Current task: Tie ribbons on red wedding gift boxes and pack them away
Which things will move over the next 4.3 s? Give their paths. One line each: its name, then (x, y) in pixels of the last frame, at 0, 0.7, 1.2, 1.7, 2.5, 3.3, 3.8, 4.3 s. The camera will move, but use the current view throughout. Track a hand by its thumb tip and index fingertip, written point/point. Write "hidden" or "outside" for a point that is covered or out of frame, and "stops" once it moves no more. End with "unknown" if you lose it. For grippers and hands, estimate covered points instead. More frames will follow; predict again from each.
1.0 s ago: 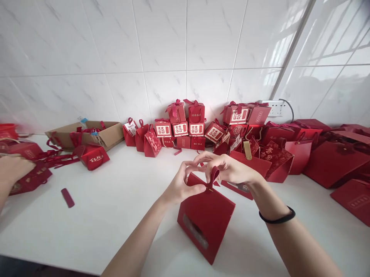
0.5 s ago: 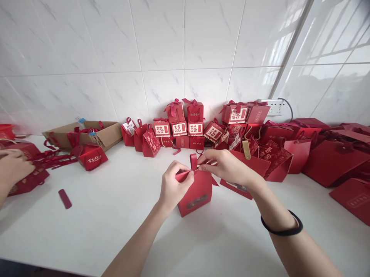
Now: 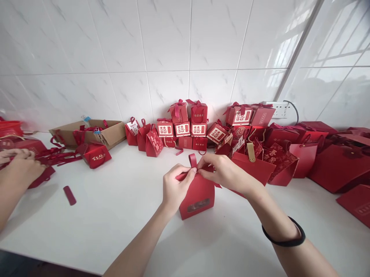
left hand: (194, 169)/(195, 176) (193, 170)/(193, 177) (192, 167)/(192, 177) (186, 162)/(185, 174) (186, 163)/(185, 175) (194, 173)/(193, 178) (191, 175)/(187, 181) (193, 179)/(189, 184)
right hand: (203, 170)/(201, 173) (204, 172)/(202, 175) (200, 170)/(197, 174) (195, 169)/(191, 169) (195, 170)/(192, 171) (198, 173)/(203, 180) (199, 173)/(202, 179) (199, 178)/(204, 179)

